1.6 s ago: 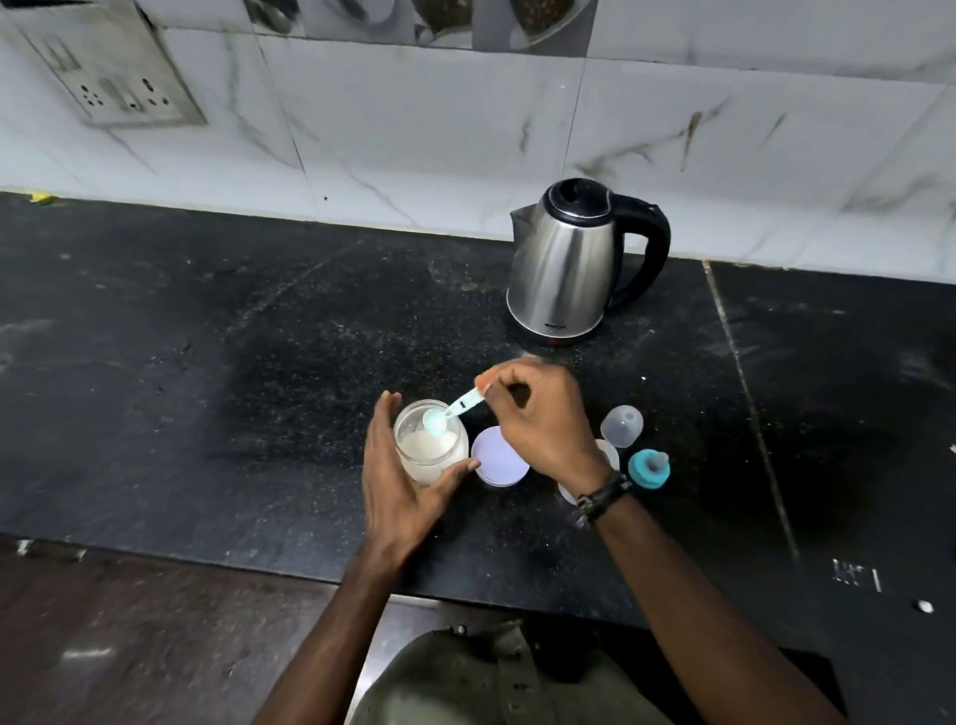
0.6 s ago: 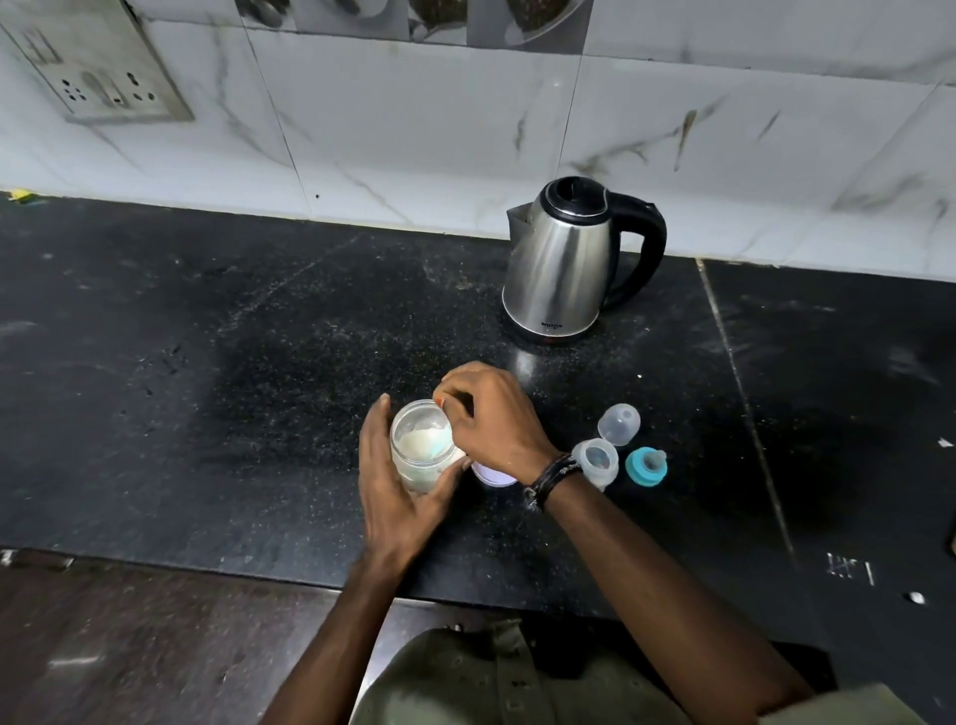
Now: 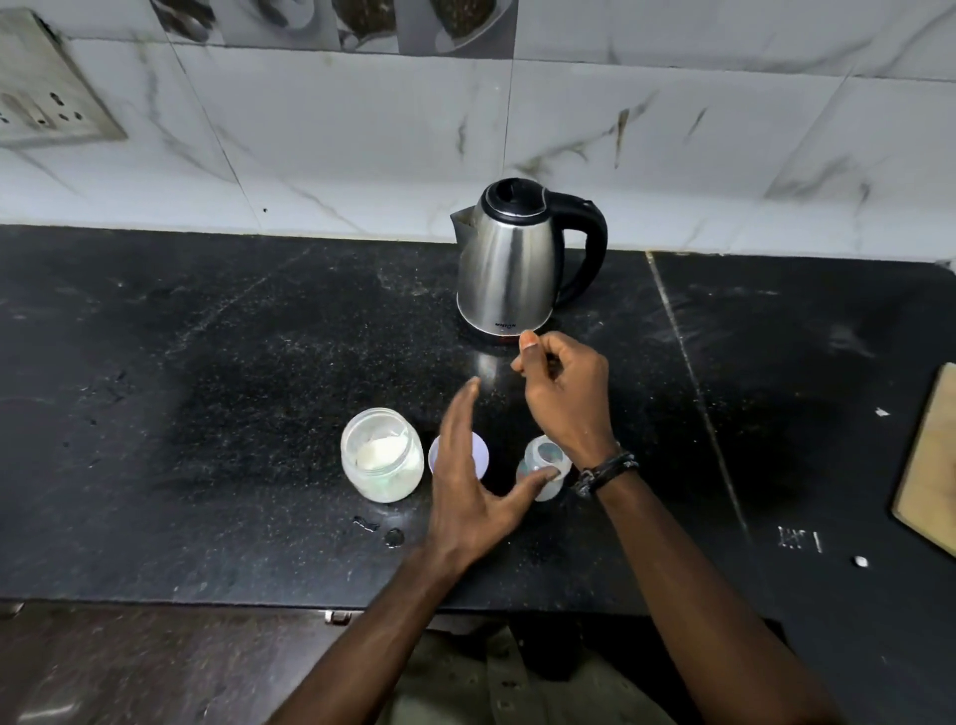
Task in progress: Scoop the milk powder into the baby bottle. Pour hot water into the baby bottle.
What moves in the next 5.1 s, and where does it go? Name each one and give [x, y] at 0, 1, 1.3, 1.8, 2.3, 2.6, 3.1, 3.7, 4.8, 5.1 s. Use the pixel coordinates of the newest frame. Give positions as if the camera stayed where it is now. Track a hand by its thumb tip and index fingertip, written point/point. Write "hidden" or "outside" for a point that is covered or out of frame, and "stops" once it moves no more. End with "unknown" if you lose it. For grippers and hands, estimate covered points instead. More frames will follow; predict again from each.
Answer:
steel electric kettle with black handle: [512, 263] [512, 263] [510, 262] [512, 264] [545, 251] [600, 244] [638, 272] [632, 271] [628, 271] [624, 273]
clear plastic baby bottle: [544, 466] [545, 460] [542, 462] [543, 461] [543, 443] [537, 411] [539, 401] [538, 400] stops
left hand: [549, 464]/[471, 387] [568, 475]/[553, 428] [561, 473]/[538, 438] [562, 474]/[541, 435] [568, 456]/[546, 414] [562, 430]/[523, 388] [561, 414]/[529, 368] [559, 408]/[529, 358] [558, 415]/[528, 363] [552, 414]/[521, 362]
right hand: [528, 333]/[524, 369] [595, 247]/[590, 257] [590, 183]/[585, 208] [583, 194]/[591, 233] [651, 168]/[648, 214] [714, 113]/[705, 169] [722, 119]/[691, 150] [682, 117]/[666, 154] [654, 115]/[683, 142] [637, 113]/[680, 141]

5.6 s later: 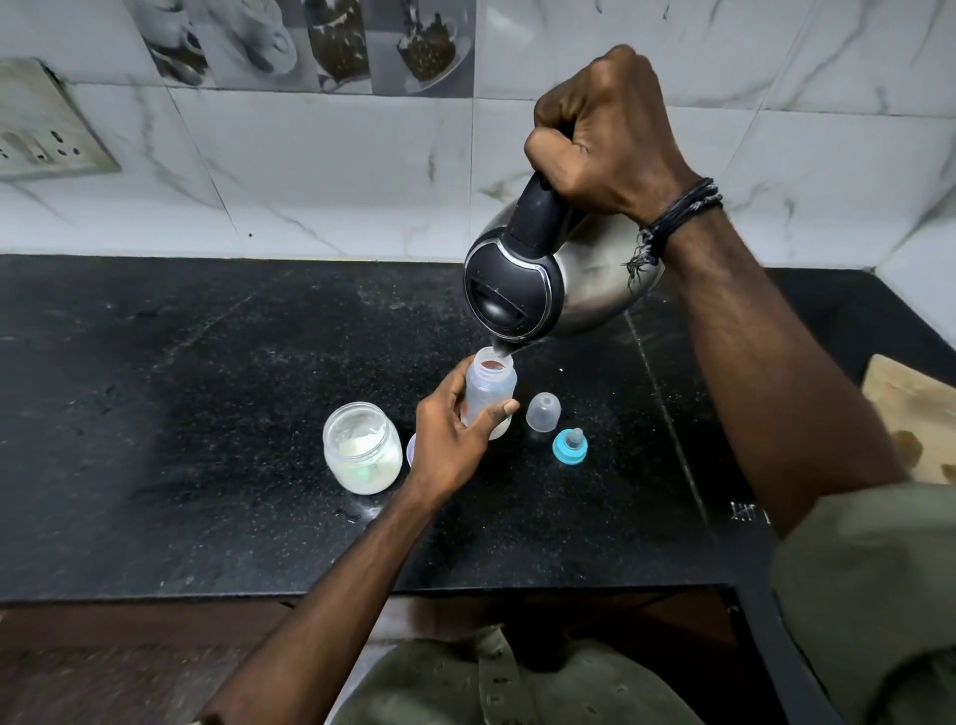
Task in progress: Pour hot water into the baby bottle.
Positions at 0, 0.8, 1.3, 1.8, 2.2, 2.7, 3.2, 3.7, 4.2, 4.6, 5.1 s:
steel electric kettle with black handle: [557, 268] [546, 275] [545, 278] [542, 289] [537, 292] [529, 296] [530, 299] [528, 300] [527, 299] [531, 298] [535, 296]
left hand: [512, 396]/[483, 355] [508, 404]/[485, 360] [508, 406]/[484, 360] [508, 411]/[483, 365] [509, 413]/[484, 366] [504, 414]/[481, 367] [504, 418]/[483, 370] [504, 419]/[483, 370] [501, 419]/[479, 372] [505, 416]/[485, 369] [507, 414]/[486, 365]
right hand: [542, 137]/[582, 152] [528, 152]/[564, 170] [526, 158]/[561, 170] [518, 165]/[547, 180] [511, 168]/[547, 184] [498, 173]/[534, 188] [498, 171]/[538, 187] [495, 171]/[538, 185] [493, 169]/[535, 184] [500, 169]/[542, 182] [509, 167]/[549, 179]

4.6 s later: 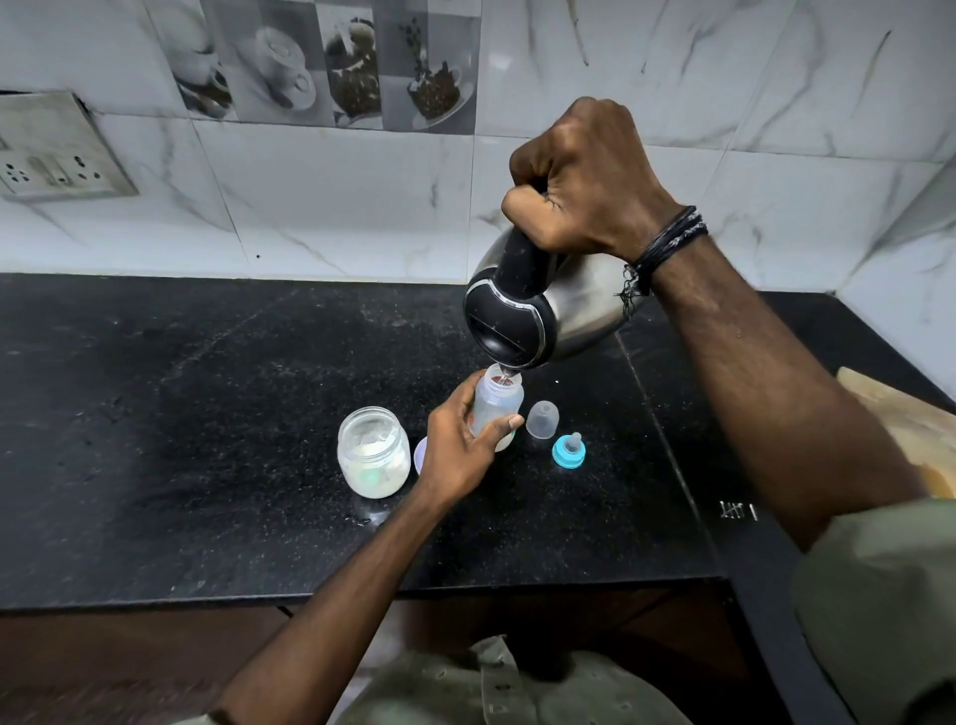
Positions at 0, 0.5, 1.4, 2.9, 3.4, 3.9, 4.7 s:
right hand: [523, 186]/[556, 197] [530, 185]/[560, 196] [537, 184]/[567, 195] [536, 177]/[565, 190] [535, 176]/[564, 189] [534, 175]/[567, 188] [538, 177]/[573, 187]

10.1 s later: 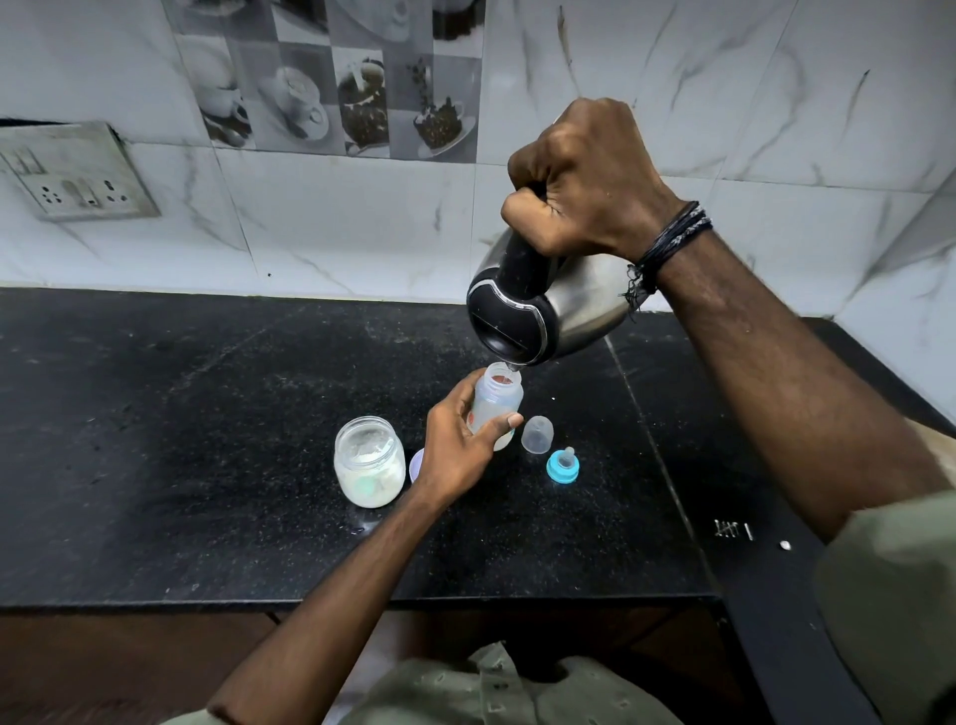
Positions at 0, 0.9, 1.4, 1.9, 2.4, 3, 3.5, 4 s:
steel electric kettle with black handle: [547, 293] [545, 280] [550, 272] [556, 266] [574, 278] [566, 307] [516, 285] [505, 294]
clear plastic baby bottle: [497, 402] [498, 389] [505, 380] [508, 376] [503, 379] [493, 382] [489, 388] [487, 397]
left hand: [514, 415]/[493, 371] [515, 400]/[496, 359] [523, 390]/[504, 348] [526, 385]/[505, 347] [520, 388]/[500, 349] [514, 387]/[488, 355] [507, 396]/[483, 366] [504, 406]/[478, 379]
right hand: [529, 192]/[564, 196] [524, 191]/[559, 193] [532, 189]/[565, 187] [542, 184]/[572, 188] [590, 190]/[608, 213] [629, 240]/[631, 269] [583, 247]/[577, 271] [565, 257]/[554, 275]

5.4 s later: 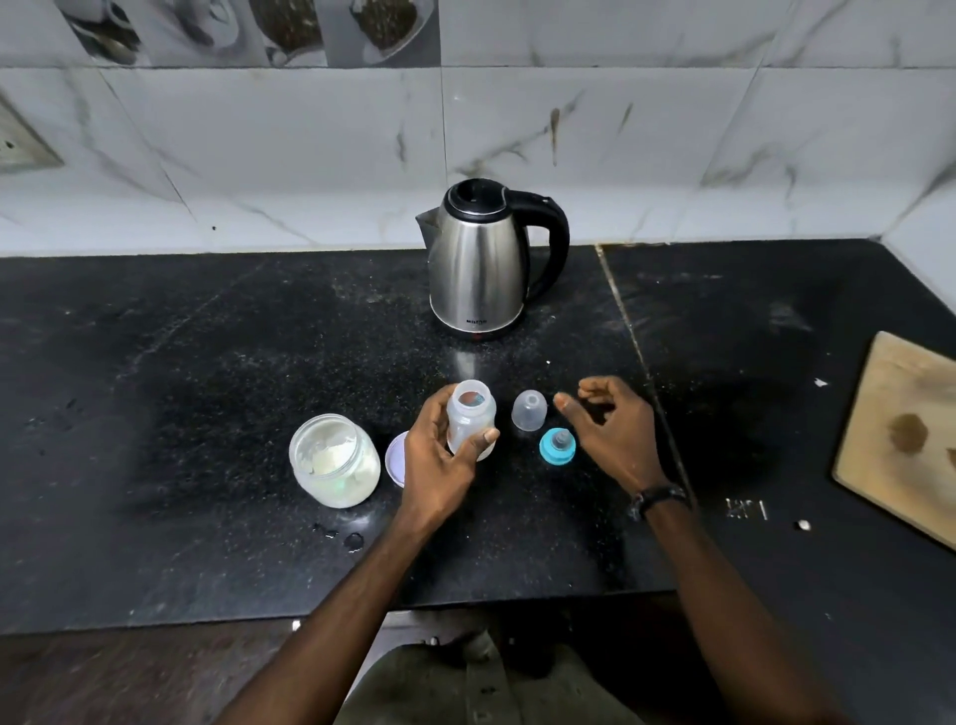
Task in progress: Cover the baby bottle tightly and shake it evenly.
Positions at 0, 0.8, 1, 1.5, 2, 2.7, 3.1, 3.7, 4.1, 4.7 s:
clear plastic baby bottle: [471, 417] [482, 440] [488, 441] [485, 446] [490, 457] [485, 455] [484, 452] [472, 454] [471, 446] [466, 429]
turquoise bottle ring with nipple: [557, 445] [556, 403] [520, 402] [495, 417] [502, 424] [493, 425] [492, 421] [485, 419] [485, 413] [474, 398]
left hand: [488, 435]/[464, 393] [506, 456]/[477, 409] [509, 456]/[482, 409] [509, 451]/[482, 409] [508, 461]/[496, 408] [507, 456]/[489, 405] [509, 457]/[487, 407] [495, 444]/[488, 415] [496, 440]/[474, 406] [498, 429]/[465, 385]
right hand: [558, 398]/[578, 391] [545, 418]/[568, 367] [513, 422]/[528, 347] [496, 442]/[487, 365] [466, 447]/[529, 331] [500, 456]/[495, 342] [483, 451]/[508, 336] [476, 440]/[500, 372] [467, 428]/[509, 370] [524, 423]/[543, 386]

